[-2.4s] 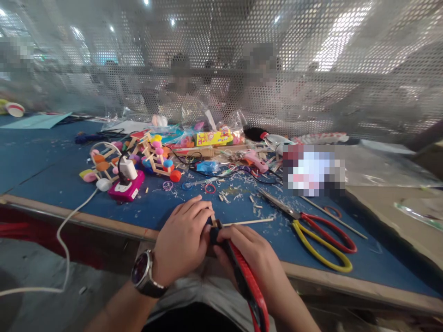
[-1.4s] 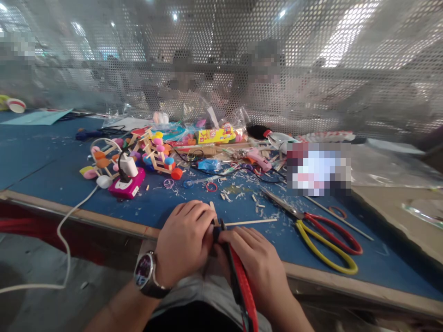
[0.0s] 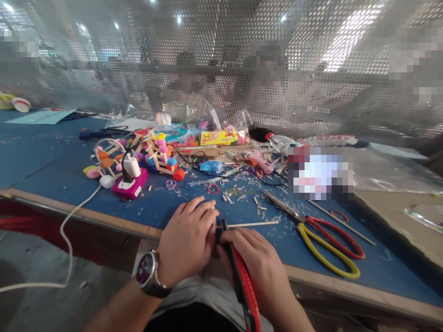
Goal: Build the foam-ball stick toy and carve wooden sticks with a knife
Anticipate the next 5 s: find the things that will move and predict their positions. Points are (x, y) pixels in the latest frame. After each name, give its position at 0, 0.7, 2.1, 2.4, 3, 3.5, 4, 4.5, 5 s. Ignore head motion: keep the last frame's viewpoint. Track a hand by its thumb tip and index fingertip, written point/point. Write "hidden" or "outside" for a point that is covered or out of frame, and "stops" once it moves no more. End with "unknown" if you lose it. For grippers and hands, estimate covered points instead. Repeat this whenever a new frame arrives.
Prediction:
short flat wooden stick: (214, 210) (213, 210) (220, 218) stops
left hand: (211, 224)/(219, 215) (215, 226)/(219, 220) (211, 224)/(222, 225) (211, 224)/(222, 226) (211, 226)/(219, 227) stops

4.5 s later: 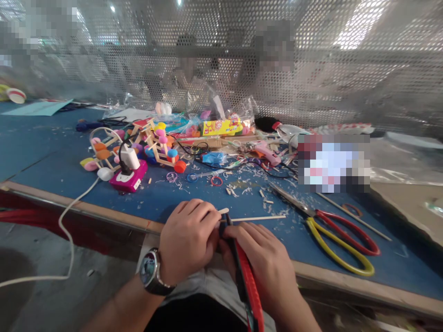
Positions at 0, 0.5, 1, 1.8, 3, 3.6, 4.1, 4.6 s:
red and black utility knife: (245, 272) (245, 272) (245, 271) (254, 271) (255, 265) (246, 258) (244, 258) (247, 258)
long thin wooden stick: (251, 219) (251, 219) (250, 219) (249, 219) (248, 218) (231, 220) (278, 229) (276, 222)
short flat wooden stick: (222, 211) (222, 211) (223, 212) (224, 214) (221, 220) stops
left hand: (216, 222)/(221, 222) (217, 221)/(220, 222) (216, 221)/(221, 223) (212, 217)/(222, 221) (211, 216)/(216, 217) (205, 217)/(215, 218) (210, 216)/(221, 221) (204, 216)/(213, 220)
right hand: (228, 237)/(222, 241) (228, 237)/(222, 242) (227, 237)/(223, 242) (231, 236)/(228, 240) (237, 229)/(231, 228) (233, 224)/(224, 222) (233, 227)/(221, 222) (232, 226)/(225, 221)

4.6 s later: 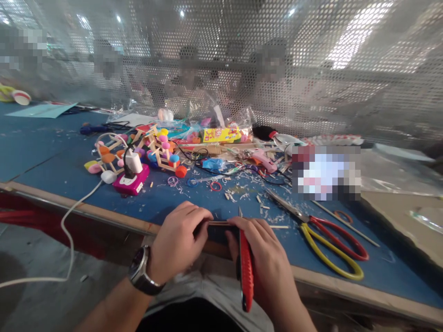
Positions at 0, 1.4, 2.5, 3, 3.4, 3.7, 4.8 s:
red and black utility knife: (246, 262) (240, 266) (237, 263) (236, 263) (236, 264) stops
left hand: (204, 220)/(213, 224) (203, 221)/(213, 228) (202, 223)/(215, 230) (202, 225)/(215, 230) (209, 226)/(217, 228) (209, 228)/(217, 228) (214, 228)/(217, 228)

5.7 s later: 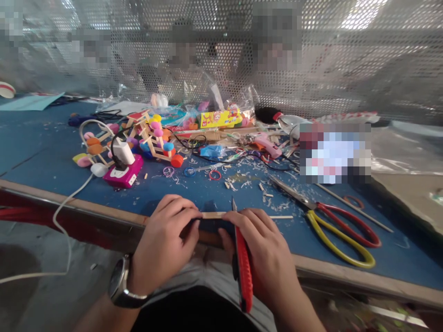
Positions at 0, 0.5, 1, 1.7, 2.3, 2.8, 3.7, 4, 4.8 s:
red and black utility knife: (242, 258) (242, 259) (243, 260) (242, 260) (242, 259) (242, 260) (240, 259) (253, 263) (263, 271)
long thin wooden stick: (273, 218) (272, 217) (271, 216) (271, 217) (269, 216) (268, 216) (269, 216) (272, 215) (255, 217)
left hand: (193, 217)/(205, 219) (193, 217)/(204, 220) (193, 215)/(202, 218) (194, 213)/(202, 220) (194, 213)/(202, 218) (194, 213)/(204, 213) (211, 215)/(218, 223) (215, 211)/(217, 221) (213, 211)/(224, 200)
right hand: (224, 227)/(220, 222) (224, 226)/(219, 222) (225, 226)/(219, 221) (225, 226)/(219, 222) (225, 225)/(219, 221) (226, 226)/(218, 221) (229, 224)/(217, 220) (232, 228)/(227, 223) (238, 232)/(232, 237)

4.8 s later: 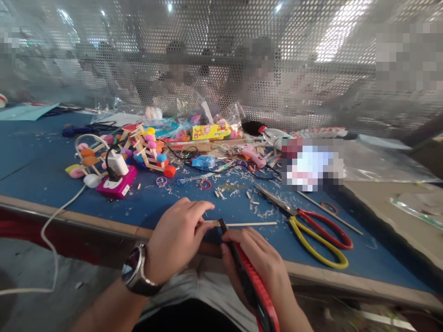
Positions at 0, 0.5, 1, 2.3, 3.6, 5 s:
red and black utility knife: (251, 279) (246, 276) (241, 278) (238, 280) (238, 279) (240, 276)
left hand: (205, 221)/(215, 209) (206, 220)/(213, 203) (208, 220)/(211, 230) (211, 218)/(207, 232) (210, 216)/(204, 230) (207, 218)/(204, 230)
right hand: (228, 240)/(222, 245) (227, 245)/(217, 245) (226, 245)/(219, 254) (224, 246)/(220, 258) (223, 250)/(219, 261) (226, 250)/(222, 263)

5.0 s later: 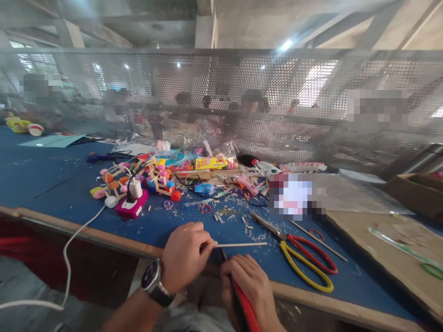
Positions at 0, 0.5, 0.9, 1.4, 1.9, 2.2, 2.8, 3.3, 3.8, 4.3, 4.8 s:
red and black utility knife: (241, 297) (249, 296) (251, 295) (245, 295) (241, 295) (236, 293) (240, 295) (235, 292) (238, 296) (244, 295) (245, 293)
right hand: (228, 271)/(224, 284) (234, 268)/(229, 281) (236, 268)/(229, 277) (229, 266)/(225, 277) (227, 266)/(221, 275) (226, 262)/(218, 269) (226, 269)/(222, 278) (225, 262)/(219, 271) (226, 270)/(222, 281) (232, 270)/(227, 284) (231, 266)/(225, 274)

